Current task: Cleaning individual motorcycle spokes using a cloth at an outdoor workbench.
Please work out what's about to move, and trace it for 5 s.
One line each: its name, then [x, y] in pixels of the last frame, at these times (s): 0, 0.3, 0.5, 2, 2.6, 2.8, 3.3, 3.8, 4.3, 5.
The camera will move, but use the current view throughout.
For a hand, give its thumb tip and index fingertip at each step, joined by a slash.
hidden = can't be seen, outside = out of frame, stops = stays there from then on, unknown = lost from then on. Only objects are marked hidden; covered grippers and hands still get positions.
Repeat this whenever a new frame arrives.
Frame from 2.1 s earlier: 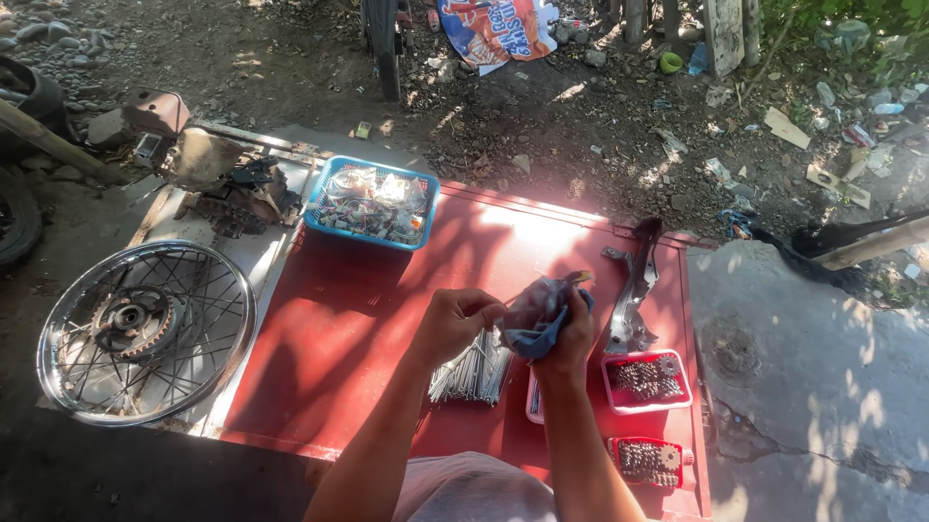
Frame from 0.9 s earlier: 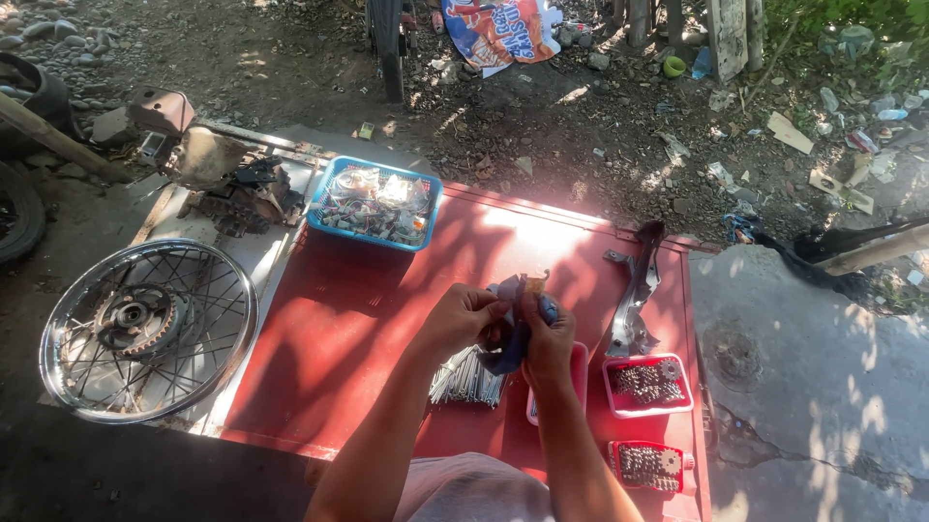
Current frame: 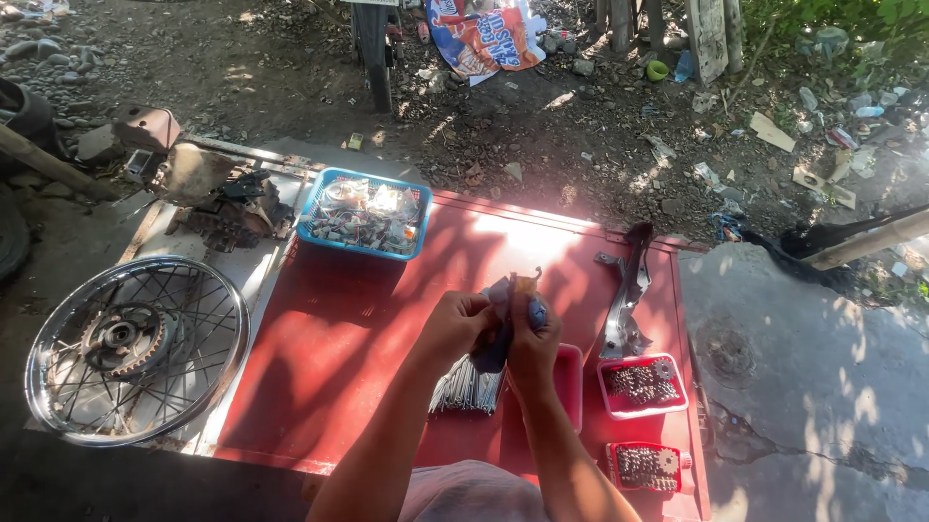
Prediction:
blue-grey cleaning cloth: [504, 319] [519, 321] [530, 318] [499, 329] [491, 377] [509, 374] [496, 357] [478, 388] [506, 333] [587, 327]
thin metal spoke: [509, 307] [510, 309] [507, 318] [472, 273] [456, 281] [450, 283] [467, 284] [447, 297] [461, 294] [445, 297]
left hand: [498, 303]/[499, 324] [504, 313]/[498, 333] [492, 328]/[487, 344] [468, 270]/[486, 260] [443, 261]/[455, 259] [429, 255]/[444, 251] [459, 271]/[478, 266] [425, 262]/[437, 261] [447, 273]/[467, 277] [426, 271]/[448, 275]
right hand: [511, 286]/[503, 310] [529, 279]/[524, 306] [557, 280]/[544, 305] [478, 299]/[484, 319] [480, 330]/[486, 348] [484, 341]/[498, 357] [471, 335]/[474, 318] [471, 326]/[467, 333] [529, 296]/[519, 311] [637, 297]/[623, 297]

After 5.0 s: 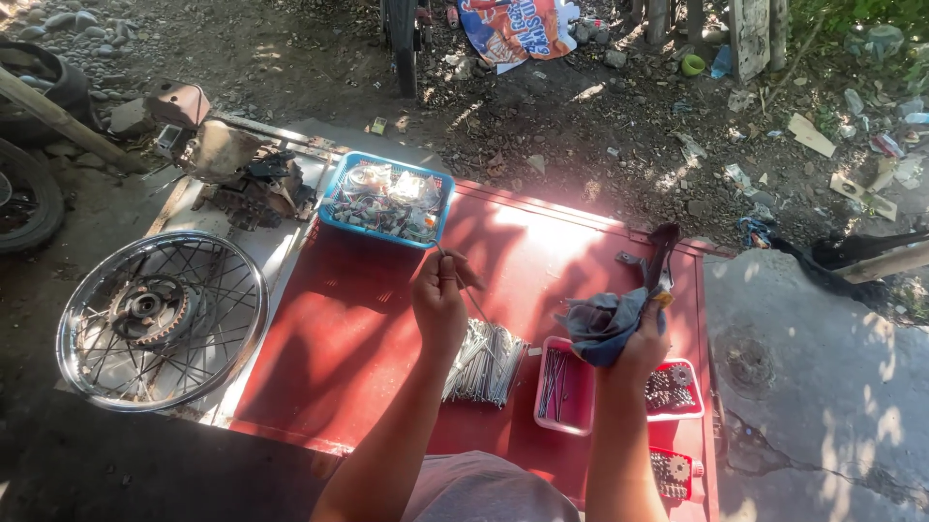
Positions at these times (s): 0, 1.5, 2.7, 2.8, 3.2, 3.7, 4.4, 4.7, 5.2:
blue-grey cleaning cloth: [605, 325] [506, 328] [491, 323] [487, 323] [488, 402] [521, 403] [553, 397] [568, 398] [564, 376]
thin metal spoke: [463, 287] [428, 296] hidden hidden [448, 303] [489, 334] [540, 341] [558, 348] [542, 350]
left hand: [445, 260]/[467, 265] [405, 276]/[433, 287] [475, 288]/[483, 299] [470, 290]/[477, 293] [434, 269]/[442, 275] [455, 289]/[470, 293] [537, 330]/[540, 331] [559, 357]/[552, 357] [551, 365]/[547, 359]
right hand: [659, 298]/[645, 297] [503, 311]/[507, 314] [474, 321]/[474, 319] [469, 331]/[474, 329] [476, 371]/[481, 378] [511, 385]/[502, 353] [550, 377]/[548, 368] [557, 376]/[555, 369] [547, 380]/[550, 377]

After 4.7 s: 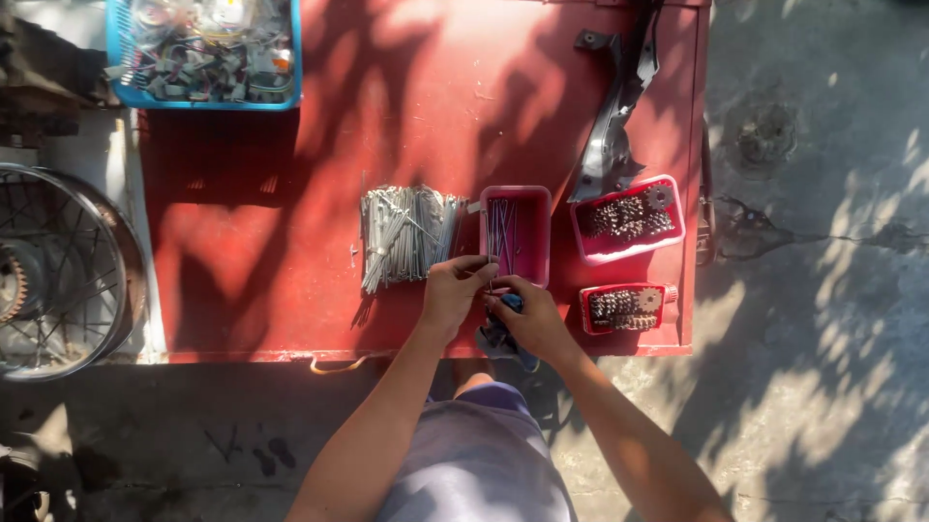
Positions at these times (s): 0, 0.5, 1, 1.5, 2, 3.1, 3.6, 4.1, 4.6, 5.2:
blue-grey cleaning cloth: [502, 328] [514, 262] [497, 262] [479, 265] [445, 266] [433, 302] [451, 317] [398, 334] [418, 305] [359, 277]
thin metal spoke: [491, 254] [484, 234] hidden hidden hidden hidden hidden hidden hidden hidden
thin metal spoke: hidden hidden hidden hidden hidden [417, 264] [398, 272] [367, 290] [388, 293] hidden
pink plastic basket of spokes: [515, 238] [515, 238] [515, 238] [500, 216] [506, 215] [504, 249] stops
left hand: [494, 264]/[488, 259] [495, 254]/[490, 246] [481, 247]/[475, 238] [434, 257]/[442, 252] [395, 259]/[392, 254] [406, 262]/[428, 256] [326, 263]/[329, 254] [371, 297]/[366, 278] [362, 308]/[375, 306] [366, 308]/[378, 298]
right hand: [486, 302]/[486, 288] [492, 273]/[497, 266] [486, 245]/[491, 247] [450, 249]/[448, 248] [428, 235]/[440, 217] [422, 276]/[419, 279] [457, 269]/[450, 274] [391, 284]/[384, 290] [417, 247]/[414, 262] [366, 271]/[379, 280]

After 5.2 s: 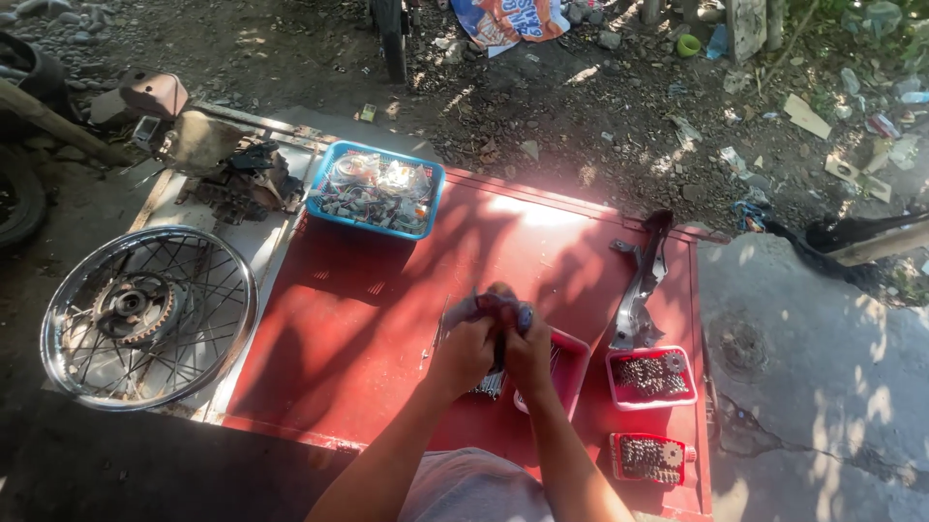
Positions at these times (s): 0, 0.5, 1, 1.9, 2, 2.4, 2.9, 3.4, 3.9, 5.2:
blue-grey cleaning cloth: [491, 316] [491, 323] [495, 332] [484, 343] [494, 336] [477, 335] [455, 351] [453, 349] [464, 340] [480, 380]
thin metal spoke: hidden hidden hidden [476, 322] [465, 375] [444, 363] [422, 368] [398, 373] [443, 365] [470, 313]
left hand: [492, 339]/[495, 339] [478, 331]/[480, 333] [482, 340]/[481, 337] [465, 291]/[475, 337] [483, 315]/[461, 368] [475, 308]/[470, 330] [434, 308]/[438, 321] [381, 314]/[437, 368] [448, 367]/[446, 389] [452, 329]/[479, 332]
right hand: [500, 309]/[502, 322] [503, 300]/[501, 326] [511, 299]/[502, 328] [504, 306]/[499, 333] [512, 305]/[508, 333] [486, 304]/[481, 337] [457, 325]/[456, 355] [460, 324]/[465, 352] [486, 324]/[480, 352] [488, 356]/[480, 384]

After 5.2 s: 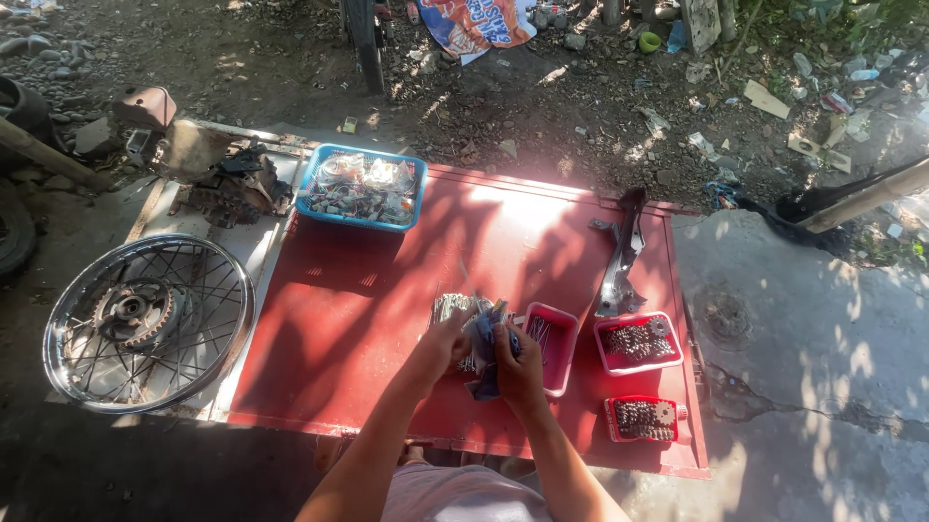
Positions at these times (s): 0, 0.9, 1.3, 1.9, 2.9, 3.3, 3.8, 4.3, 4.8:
blue-grey cleaning cloth: [485, 348] [477, 340] [475, 342] [468, 339] [468, 343] [479, 328] [471, 344] [459, 358] [465, 334]
thin metal spoke: [470, 290] [458, 369] [453, 330] [442, 356] [441, 286] [475, 335] [433, 319] [421, 295] [476, 311]
left hand: [455, 303]/[480, 311] [473, 347]/[465, 397] [438, 307]/[462, 333] [438, 317]/[473, 353] [456, 316]/[458, 292] [484, 346]/[503, 334] [448, 307]/[462, 321] [432, 309]/[444, 328] [483, 339]/[479, 354]
right hand: [490, 324]/[485, 353] [490, 318]/[493, 351] [484, 321]/[481, 351] [479, 324]/[484, 354] [482, 317]/[485, 348] [500, 314]/[489, 336] [498, 309]/[495, 351] [449, 336]/[454, 371] [483, 323]/[476, 336]

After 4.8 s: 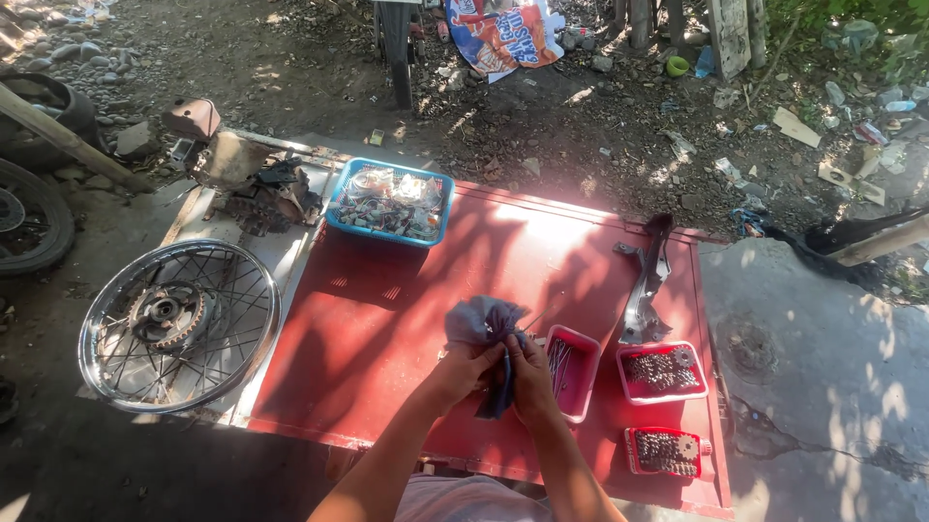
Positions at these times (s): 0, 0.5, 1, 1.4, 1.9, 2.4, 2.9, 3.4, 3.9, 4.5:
blue-grey cleaning cloth: [491, 342] [543, 341] [533, 345] [581, 356] [564, 365] [545, 380] [548, 380] [561, 390] [560, 402] [548, 386]
thin metal spoke: [502, 320] [553, 338] [589, 324] [603, 347] [603, 343] [580, 343] [581, 336] [587, 359] [558, 361] [539, 360]
left hand: [508, 349]/[502, 363] [507, 355]/[500, 383] [550, 339]/[546, 379] [566, 358]/[563, 396] [574, 366]/[568, 406] [560, 371]/[549, 412] [553, 365]/[546, 406] [557, 377]/[557, 414] [537, 363]/[528, 401] [528, 346]/[530, 378]
right hand: [509, 332]/[501, 345] [579, 319]/[569, 328] [562, 333]/[550, 348] [600, 329]/[596, 357] [589, 347]/[582, 348] [561, 357]/[554, 362] [561, 357]/[554, 358] [577, 356]/[565, 356] [548, 375]/[555, 354] [535, 375]/[535, 367]

